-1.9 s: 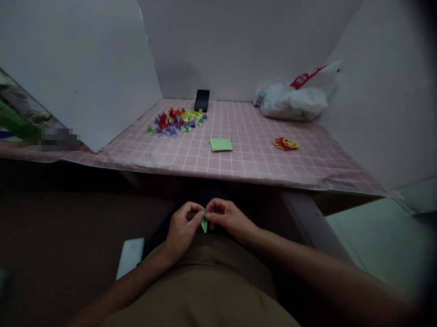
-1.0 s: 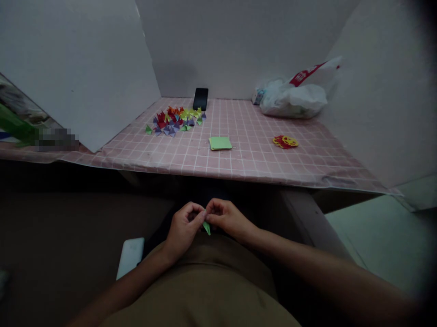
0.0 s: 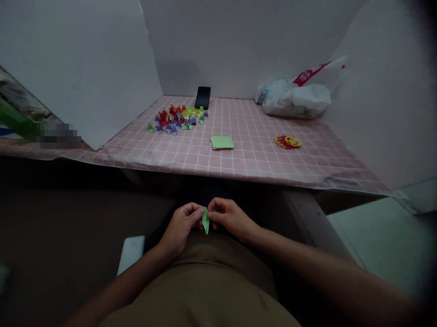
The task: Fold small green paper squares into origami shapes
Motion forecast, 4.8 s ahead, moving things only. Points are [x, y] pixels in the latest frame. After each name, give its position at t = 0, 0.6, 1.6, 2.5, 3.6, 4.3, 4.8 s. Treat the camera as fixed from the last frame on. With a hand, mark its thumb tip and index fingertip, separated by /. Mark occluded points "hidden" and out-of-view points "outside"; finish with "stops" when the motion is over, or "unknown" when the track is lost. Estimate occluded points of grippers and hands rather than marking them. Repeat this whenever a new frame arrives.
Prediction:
left hand: [206, 209]/[205, 215] [205, 208]/[205, 215] [206, 211]/[205, 215] [207, 212]/[204, 216] [206, 210]/[205, 216] [207, 210]/[205, 217] [195, 205]/[196, 208]

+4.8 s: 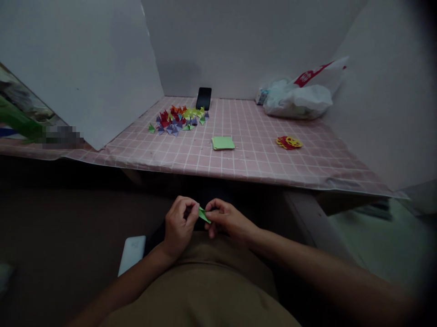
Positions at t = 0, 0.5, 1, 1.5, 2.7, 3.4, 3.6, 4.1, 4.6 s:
folded green origami paper: [203, 215] [204, 213] [206, 212] [207, 209] [208, 210] [212, 213] [208, 207] stops
left hand: [196, 206]/[197, 208] [197, 206]/[198, 208] [201, 209]/[200, 212] [204, 212]/[203, 213] [199, 204]/[202, 202] [210, 217]/[206, 214] [206, 213]/[202, 213] [205, 212]/[200, 205] [203, 213]/[204, 209]
right hand: [205, 214]/[208, 210] [206, 215]/[210, 210] [206, 213]/[210, 211] [210, 212]/[211, 214] [210, 207]/[212, 210] [211, 209]/[212, 210] [212, 202]/[211, 198] [210, 210]/[208, 214] [212, 211]/[209, 215]

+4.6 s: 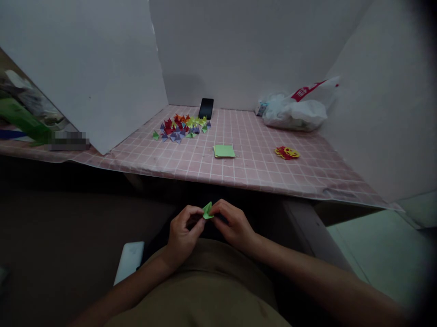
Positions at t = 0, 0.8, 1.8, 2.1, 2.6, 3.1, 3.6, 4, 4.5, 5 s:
folded green origami paper: [208, 212] [207, 211] [209, 220] [211, 214] [208, 212] [208, 212] [208, 214] [207, 216] [209, 221] [210, 224]
left hand: [204, 219]/[205, 216] [207, 217]/[203, 217] [210, 219]/[203, 217] [213, 222]/[204, 214] [207, 214]/[202, 213] [205, 215]/[202, 216] [206, 218]/[207, 218] [205, 217]/[206, 219] [206, 216]/[206, 222] [209, 220]/[208, 226]
right hand: [213, 217]/[210, 221] [211, 217]/[211, 218] [210, 213]/[212, 212] [213, 210]/[215, 215] [210, 213]/[214, 216] [211, 212]/[215, 215] [208, 215]/[209, 219] [208, 216]/[206, 223] [210, 217]/[215, 228] [209, 215]/[217, 225]

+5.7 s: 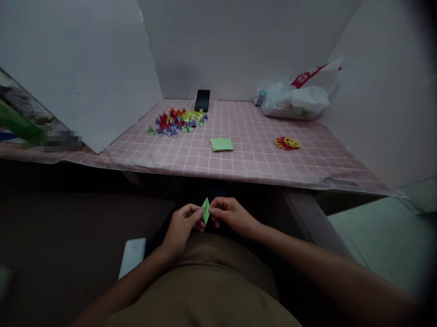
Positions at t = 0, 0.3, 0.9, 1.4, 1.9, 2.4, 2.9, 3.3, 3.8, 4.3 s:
folded green origami paper: [206, 211] [206, 212] [206, 213] [207, 215] [206, 216] [206, 219] stops

